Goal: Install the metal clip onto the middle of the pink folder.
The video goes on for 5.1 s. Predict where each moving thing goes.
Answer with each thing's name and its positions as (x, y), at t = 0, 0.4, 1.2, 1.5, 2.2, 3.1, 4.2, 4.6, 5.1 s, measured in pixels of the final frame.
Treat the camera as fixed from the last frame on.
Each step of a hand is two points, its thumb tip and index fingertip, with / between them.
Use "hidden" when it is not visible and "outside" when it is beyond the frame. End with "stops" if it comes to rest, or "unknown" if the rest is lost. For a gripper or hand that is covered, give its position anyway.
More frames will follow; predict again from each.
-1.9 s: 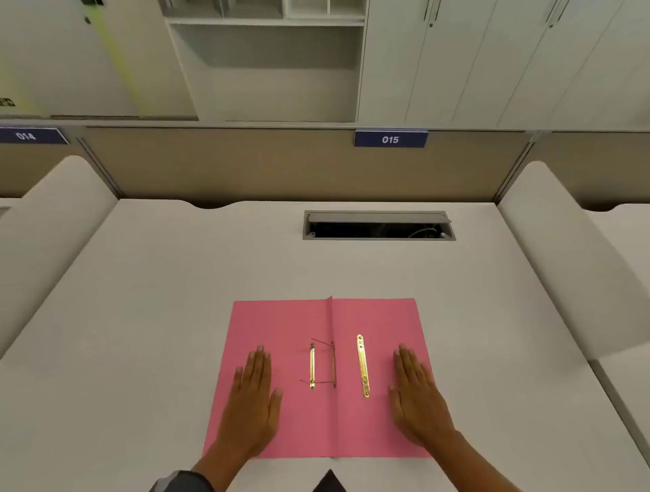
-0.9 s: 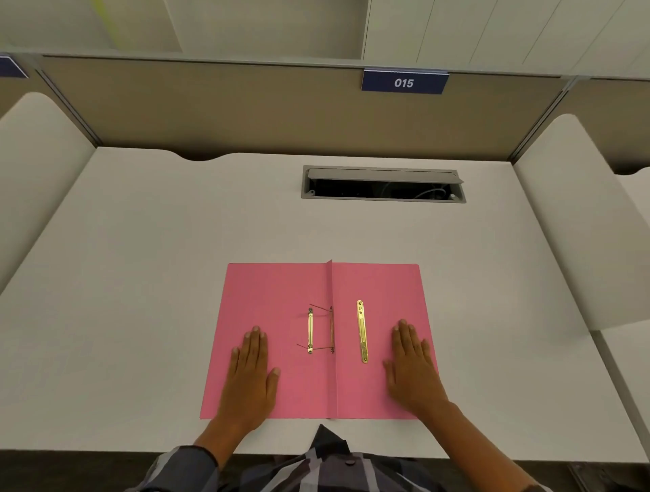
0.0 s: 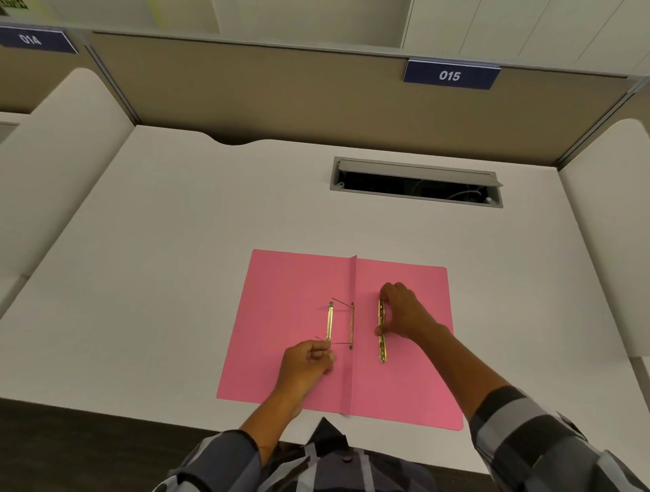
gold metal clip bar: (382, 331) (382, 332) (350, 322) (348, 323) (346, 324) (347, 322) (348, 325) (353, 326) (355, 327)
left hand: (332, 355)/(330, 346) (336, 350)/(337, 343) (345, 349)/(348, 339) (344, 351)/(347, 341) (333, 310)/(336, 299) (341, 312)/(346, 302) (327, 341)/(341, 323) (346, 357)/(353, 333) (360, 367)/(358, 332)
right hand: (374, 336)/(383, 301) (378, 332)/(383, 301) (349, 316)/(355, 289) (348, 319)/(354, 291) (345, 320)/(349, 293) (349, 317)/(350, 290) (349, 320)/(351, 294) (350, 323)/(357, 296) (351, 319)/(378, 311)

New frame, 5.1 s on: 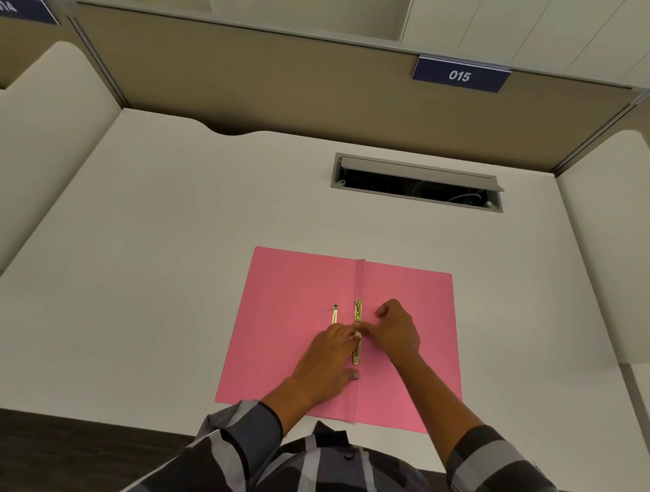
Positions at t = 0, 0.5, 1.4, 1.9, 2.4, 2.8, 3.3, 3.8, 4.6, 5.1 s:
left hand: (363, 373)/(360, 337) (359, 373)/(357, 338) (355, 375)/(356, 334) (353, 375)/(354, 335) (353, 374)/(354, 334) (353, 373)/(352, 335) (353, 371)/(353, 334) (353, 373)/(353, 336) (324, 351)/(358, 333) (325, 352)/(357, 334)
right hand: (352, 323)/(380, 315) (368, 308)/(364, 307) (367, 308)/(364, 304) (364, 308)/(363, 303) (364, 307)/(364, 304) (364, 309)/(364, 303) (362, 301)/(357, 298) (366, 307)/(359, 299) (359, 363)/(361, 357) (361, 363)/(358, 363)

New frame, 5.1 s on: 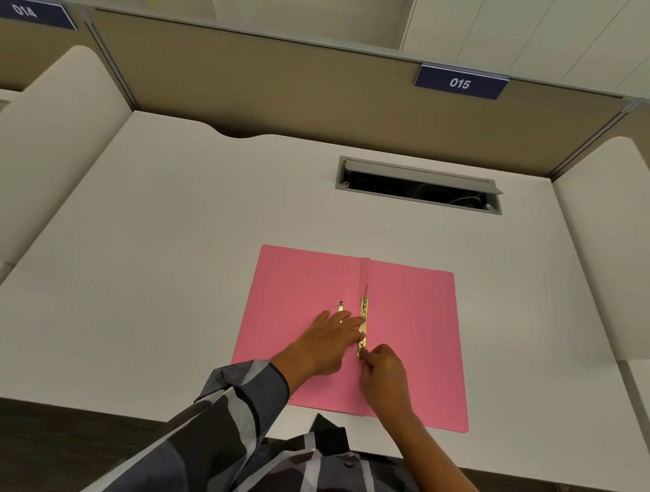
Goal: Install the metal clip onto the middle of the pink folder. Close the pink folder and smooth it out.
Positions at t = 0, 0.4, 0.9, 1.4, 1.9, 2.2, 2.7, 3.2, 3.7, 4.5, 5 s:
pink folder: (355, 334) (355, 334) (355, 334) (355, 334) (355, 334) (355, 335) (356, 334) (367, 336) (414, 344) (418, 337) (410, 341)
left hand: (331, 347)/(361, 329) (332, 351)/(361, 330) (331, 349)/(362, 330) (331, 343)/(360, 325) (255, 318)/(236, 314) (246, 309)/(251, 326) (246, 293)/(246, 309) (280, 290)/(280, 291) (377, 296)/(374, 298) (347, 332)/(346, 328) (357, 341)/(360, 341)
right hand: (366, 358)/(363, 358) (363, 356)/(357, 358) (364, 367)/(361, 364) (359, 373)/(367, 372) (360, 374)/(375, 379) (359, 373)/(374, 380) (360, 374)/(374, 379) (368, 379)/(374, 379) (426, 368)/(422, 358) (507, 341)/(472, 344) (463, 361)/(459, 354)

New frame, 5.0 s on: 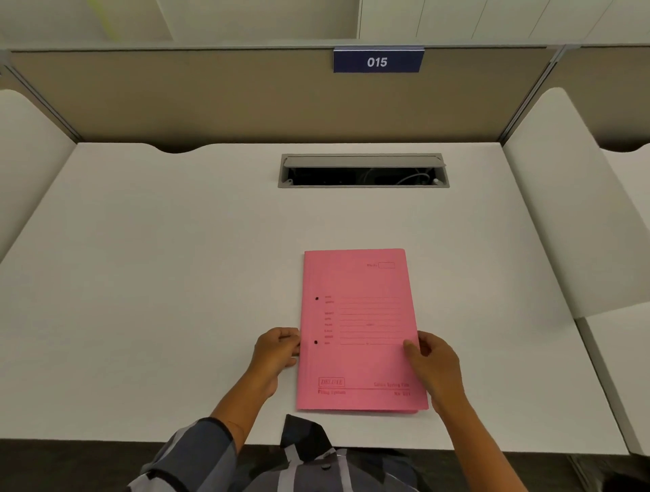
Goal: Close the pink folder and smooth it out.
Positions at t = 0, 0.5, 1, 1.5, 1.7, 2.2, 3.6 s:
pink folder: (360, 328) (357, 328) (357, 329) (357, 327) (354, 325) (299, 255) (213, 184)
left hand: (299, 336)/(302, 336) (303, 334)/(308, 337) (303, 333)/(307, 332) (305, 334)/(307, 326) (300, 331)/(304, 321) (233, 262)/(240, 249) (167, 186)/(171, 188)
right hand: (407, 341)/(407, 334) (400, 357)/(414, 334) (399, 355)/(414, 333) (403, 348)/(423, 330) (404, 346)/(414, 329) (354, 281)/(361, 259) (246, 200)/(237, 191)

